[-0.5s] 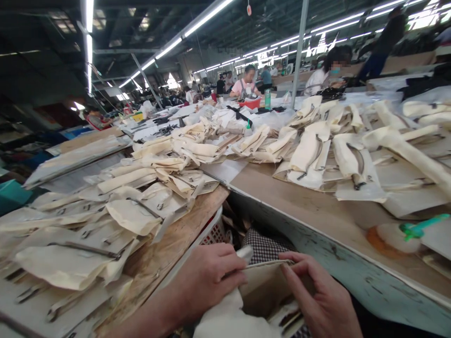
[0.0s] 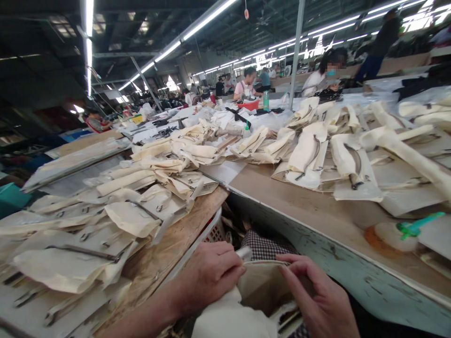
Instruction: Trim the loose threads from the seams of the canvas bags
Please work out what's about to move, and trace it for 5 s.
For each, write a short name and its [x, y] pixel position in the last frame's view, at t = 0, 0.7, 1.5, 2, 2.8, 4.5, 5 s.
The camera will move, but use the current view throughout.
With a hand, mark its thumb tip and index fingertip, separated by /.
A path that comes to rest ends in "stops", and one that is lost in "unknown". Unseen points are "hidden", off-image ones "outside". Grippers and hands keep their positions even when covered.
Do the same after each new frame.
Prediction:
cream canvas bag: [254, 304] [256, 308] [272, 311] [273, 310] [271, 316] [265, 304] [272, 301]
left hand: [242, 266]/[240, 275] [246, 274]/[246, 279] [264, 281]/[250, 290] [261, 282]/[246, 290] [284, 276]/[272, 283] [246, 271]/[278, 264] [277, 259]/[278, 263]
right hand: [285, 271]/[287, 282] [289, 271]/[289, 281] [295, 294]/[297, 303] [294, 285]/[302, 308] [288, 278]/[300, 302] unknown

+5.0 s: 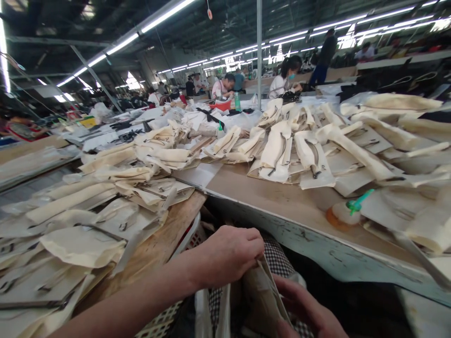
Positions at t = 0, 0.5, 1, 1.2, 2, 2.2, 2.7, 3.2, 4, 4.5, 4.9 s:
cream canvas bag: [252, 302] [257, 298] [264, 310] [267, 315] [272, 310] [262, 302] [255, 295] [256, 286] [258, 287] [262, 278] [261, 276]
left hand: [255, 258]/[256, 262] [256, 260]/[251, 270] [253, 265]/[253, 273] [259, 264]/[267, 277] [284, 265]/[283, 266] [282, 259]/[277, 257] [279, 251]/[275, 252] [269, 248]/[270, 250] [271, 253]/[266, 257] [265, 245]/[263, 249] [266, 240]/[265, 245]

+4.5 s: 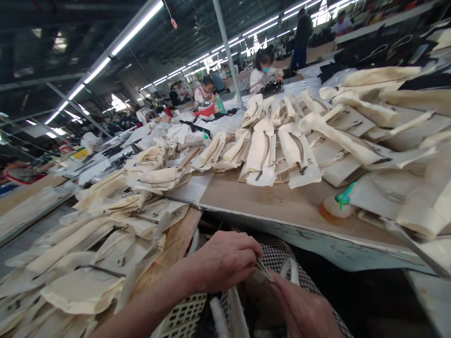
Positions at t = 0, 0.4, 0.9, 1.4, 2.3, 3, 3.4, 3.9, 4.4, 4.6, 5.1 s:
cream canvas bag: [255, 302] [254, 300] [253, 304] [245, 294] [253, 284] [254, 287] [252, 290] [249, 290] [247, 288] stops
left hand: [252, 267]/[251, 272] [254, 260]/[254, 266] [251, 263]/[254, 265] [241, 263]/[245, 254] [252, 256]/[252, 257] [241, 257]/[241, 263] [240, 260]/[242, 266] [239, 260]/[245, 259] [240, 257]/[238, 261] stops
right hand: [277, 296]/[265, 273] [282, 294]/[266, 268] [273, 294]/[259, 270] [258, 264]/[251, 264] [267, 266]/[255, 256] [267, 269]/[253, 251] [266, 272]/[251, 257] [256, 267]/[247, 256] [254, 260]/[248, 264] [255, 261]/[247, 261] [256, 256]/[250, 262]

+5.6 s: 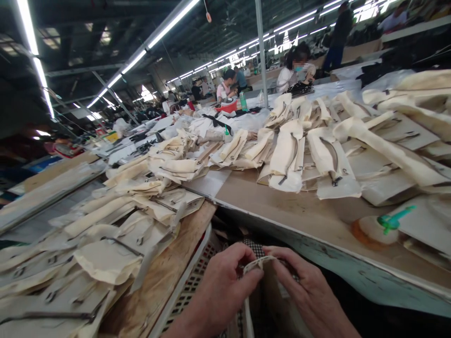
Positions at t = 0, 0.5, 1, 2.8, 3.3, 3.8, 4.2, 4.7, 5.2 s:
cream canvas bag: [268, 302] [264, 306] [256, 313] [269, 307] [275, 289] [280, 274] [278, 304] [276, 307] [271, 309]
left hand: [256, 272]/[256, 274] [259, 274]/[263, 278] [258, 287]/[261, 280] [271, 285]/[280, 284] unknown
right hand: [274, 261]/[265, 257] [279, 267]/[266, 263] [285, 288]/[268, 274] [290, 290]/[279, 279] unknown

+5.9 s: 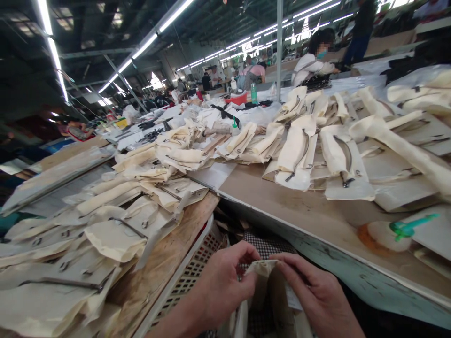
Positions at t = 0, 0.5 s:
cream canvas bag: [268, 302] [261, 288]
left hand: [257, 275]/[263, 270] [246, 257]/[251, 262]

